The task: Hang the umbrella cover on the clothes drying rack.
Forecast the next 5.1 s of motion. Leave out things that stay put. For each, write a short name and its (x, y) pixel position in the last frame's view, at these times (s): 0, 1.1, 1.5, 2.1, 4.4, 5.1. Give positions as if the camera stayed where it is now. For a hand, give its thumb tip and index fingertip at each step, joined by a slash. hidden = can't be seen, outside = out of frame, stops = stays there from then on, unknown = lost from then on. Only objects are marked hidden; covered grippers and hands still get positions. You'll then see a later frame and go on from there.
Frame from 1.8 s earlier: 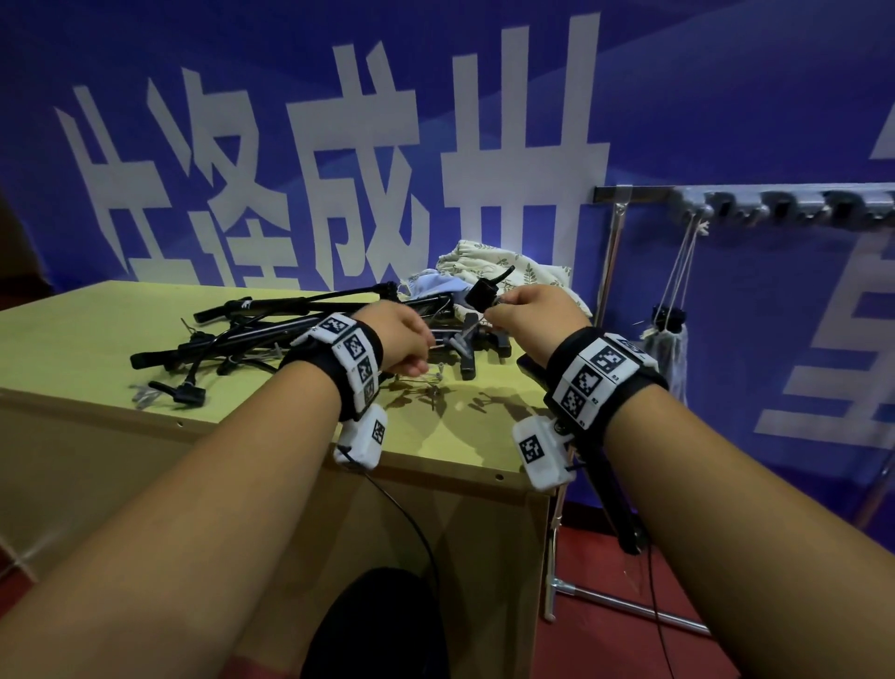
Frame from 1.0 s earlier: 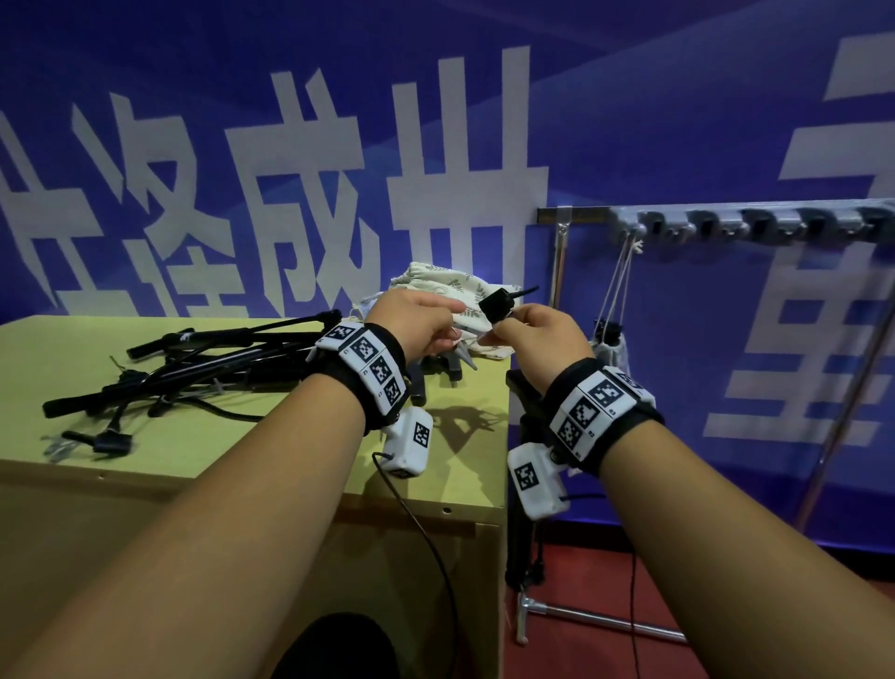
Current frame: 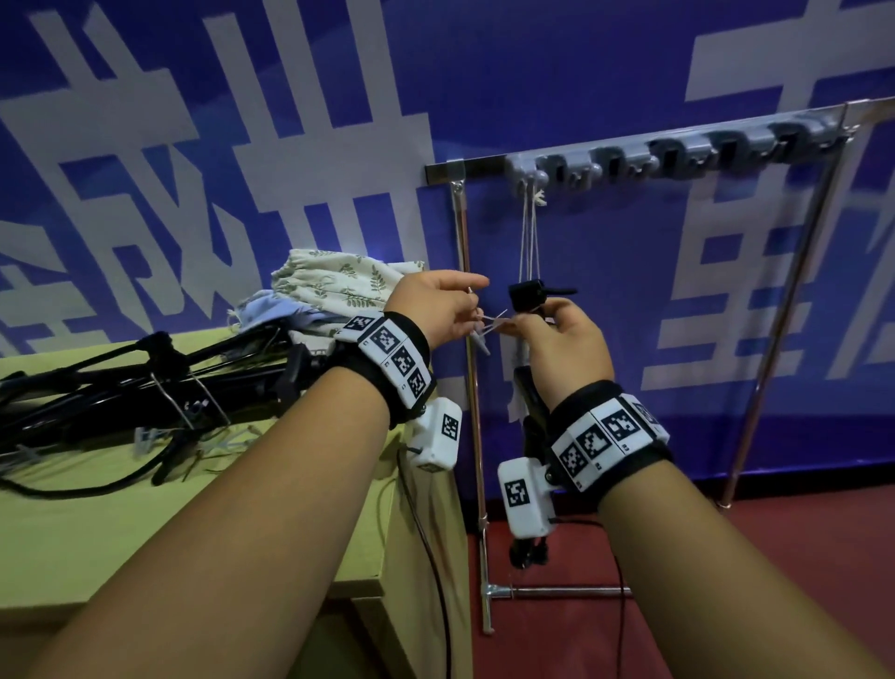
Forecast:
black hand pump: (531, 420) (540, 433) (548, 429) (545, 430) (534, 428) (540, 421)
left hand: (471, 305)/(486, 288) (503, 346)/(519, 333) (502, 333)/(513, 342) (507, 338)/(522, 325) (446, 304)/(437, 316) (420, 282)/(413, 235)
right hand: (521, 311)/(517, 314) (539, 348)/(541, 347) (547, 348)/(547, 344) (538, 349)/(538, 345) (494, 355)/(502, 351) (505, 346)/(510, 339)

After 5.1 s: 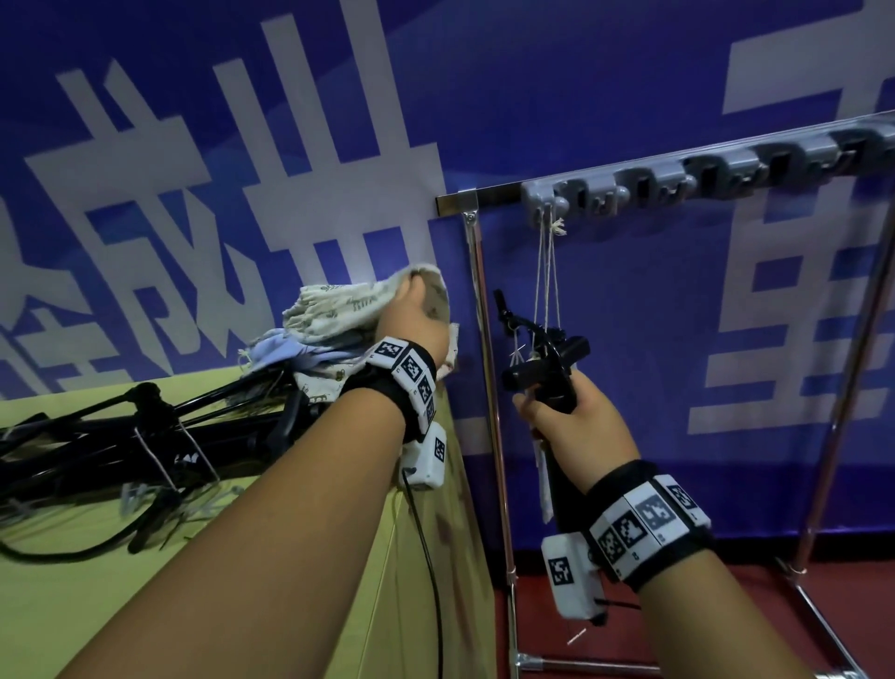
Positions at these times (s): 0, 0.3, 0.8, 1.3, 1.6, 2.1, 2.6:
black hand pump: (564, 487) (550, 469) (579, 461) (583, 459) (576, 478) (555, 503) (581, 498)
white leaf-print drawstring cover: (361, 305) (493, 242) (550, 401) (549, 402) (515, 404) (516, 426) (535, 488)
left hand: (427, 322)/(421, 271) (453, 227)/(456, 137) (537, 325)/(541, 282) (546, 423)/(562, 418) (475, 368)/(476, 356) (482, 390)/(495, 376) (542, 489)/(559, 412)
right hand: (521, 396)/(526, 388) (526, 370)/(543, 354) (572, 374)/(587, 365) (569, 367)/(587, 361) (536, 387)/(550, 381) (518, 416)/(534, 411) (553, 409)/(556, 407)

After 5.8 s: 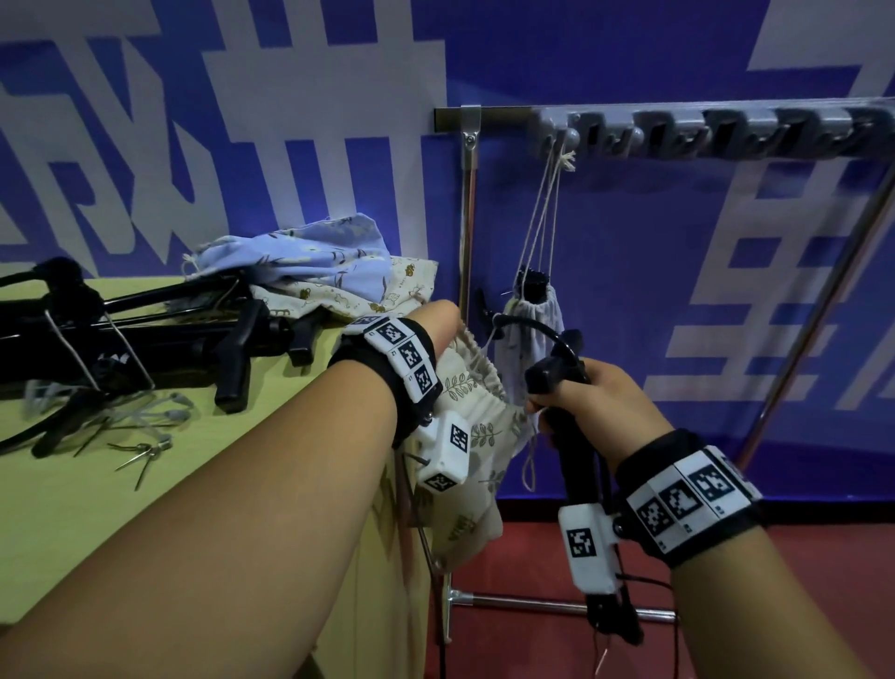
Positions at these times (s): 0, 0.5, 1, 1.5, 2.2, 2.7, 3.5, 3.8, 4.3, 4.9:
black hand pump: (578, 476) (586, 493) (600, 503) (560, 518) (559, 522) (544, 535) (490, 545) (491, 548) (488, 488) (481, 436)
white leaf-print drawstring cover: hidden hidden (474, 408) (477, 435) (476, 422) (465, 445) (522, 404) (535, 410) (517, 389) (523, 395)
right hand: (540, 395)/(537, 399) (524, 423)/(524, 425) (525, 441)/(526, 439) (484, 464)/(483, 459) (500, 446)/(500, 449) (476, 463)/(473, 463) (480, 415)/(482, 446) (480, 431)/(484, 444) (487, 426)/(472, 435) (494, 426)/(481, 438)

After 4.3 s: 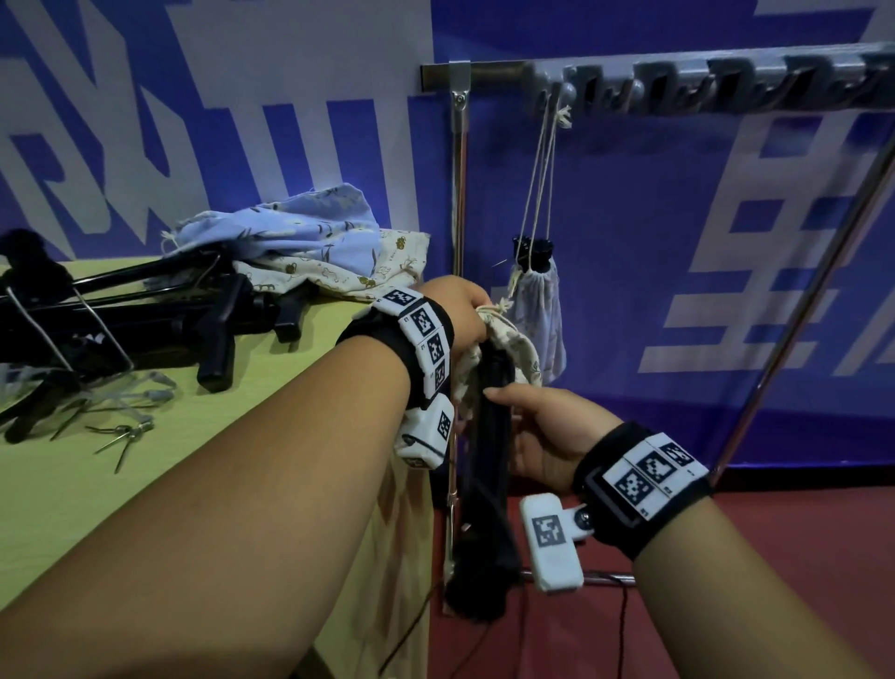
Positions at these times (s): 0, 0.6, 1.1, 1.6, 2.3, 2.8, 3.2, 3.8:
black hand pump: (487, 462) (478, 409) (477, 438) (494, 433) (547, 380) (519, 366) (497, 384) (475, 365)
white leaf-print drawstring cover: (515, 361) (520, 367) (522, 371) (533, 377) (512, 463) (532, 451) (536, 431) (519, 437)
left hand: (479, 331)/(493, 332) (500, 341)/(505, 347) (503, 356)/(517, 353) (510, 361)/(526, 353) (524, 358)/(526, 361) (525, 325)/(528, 341) (547, 356)/(534, 359) (483, 299)/(491, 307)
right hand: (485, 400)/(469, 409) (492, 399)/(478, 411) (492, 421)/(490, 426) (502, 422)/(491, 414) (553, 369)/(550, 400) (543, 356)/(555, 369) (549, 343)/(558, 360) (530, 352)/(545, 368)

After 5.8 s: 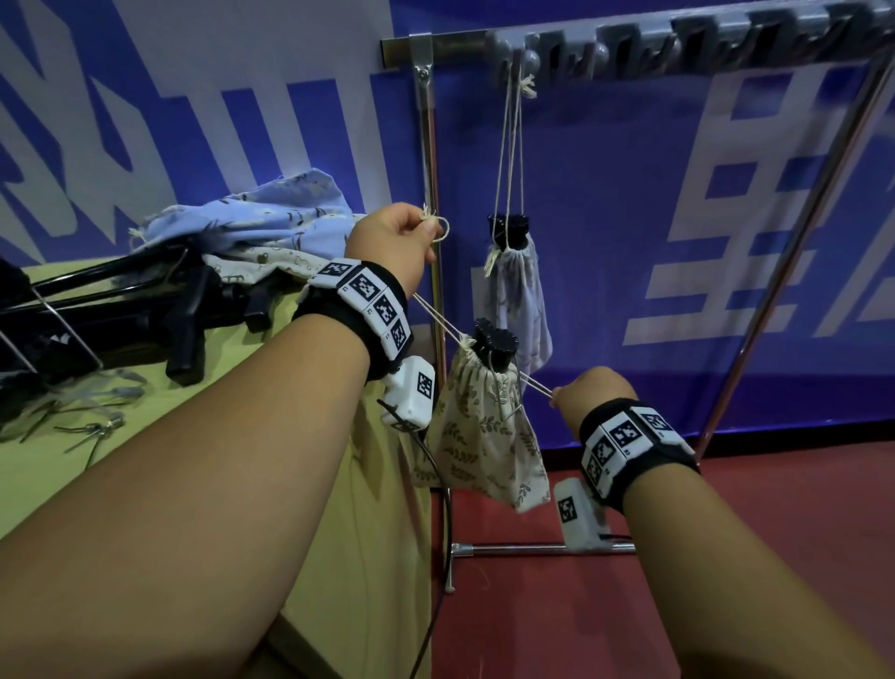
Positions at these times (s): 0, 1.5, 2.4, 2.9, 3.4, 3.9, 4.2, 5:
black hand pump: (494, 347) (499, 394) (485, 412) (519, 419) (559, 429) (613, 378) (622, 325) (581, 187)
white leaf-print drawstring cover: (489, 427) (487, 460) (489, 486) (536, 512) (597, 559) (641, 501) (653, 415) (608, 229)
left hand: (430, 215)/(440, 229) (491, 258)/(489, 262) (507, 274)/(490, 269) (516, 279)/(526, 274) (558, 348)/(559, 338) (611, 236)/(593, 275) (613, 194)/(603, 237) (586, 40)/(583, 64)
right hand: (565, 395)/(573, 411) (529, 285)/(518, 282) (503, 313)/(508, 294) (526, 309)/(508, 307) (559, 285)/(549, 301) (643, 214)/(639, 236) (629, 170)/(628, 189) (601, 23)/(594, 32)

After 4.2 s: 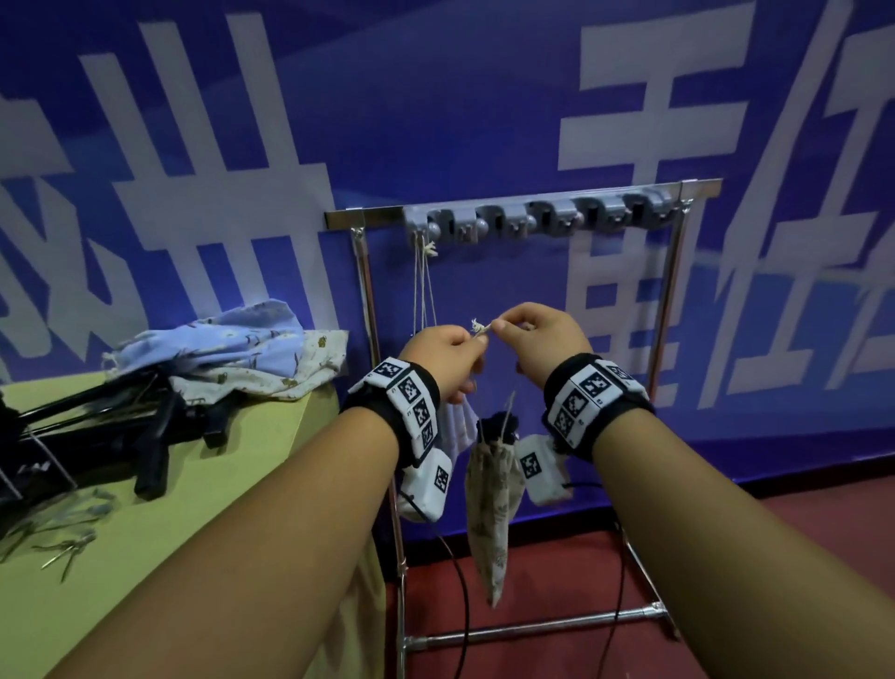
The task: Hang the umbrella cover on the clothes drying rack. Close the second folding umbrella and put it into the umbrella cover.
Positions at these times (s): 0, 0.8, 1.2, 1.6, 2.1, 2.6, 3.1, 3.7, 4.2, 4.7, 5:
black hand pump: (498, 428) (471, 321) (468, 342) hidden hidden hidden hidden hidden hidden hidden hidden
white leaf-print drawstring cover: (492, 504) (463, 373) (457, 395) (433, 419) stops
left hand: (482, 335)/(479, 365) (462, 228)/(461, 245) (462, 261)/(469, 270) (395, 275)/(410, 276) (21, 328)/(50, 329) outside outside outside outside outside (105, 247)/(123, 220)
right hand: (493, 318)/(493, 331) (473, 215)/(470, 220) (478, 239)/(471, 239) (449, 246)/(438, 256) (168, 304)/(171, 326) outside outside outside outside outside/(53, 260) (39, 152)/(139, 161)

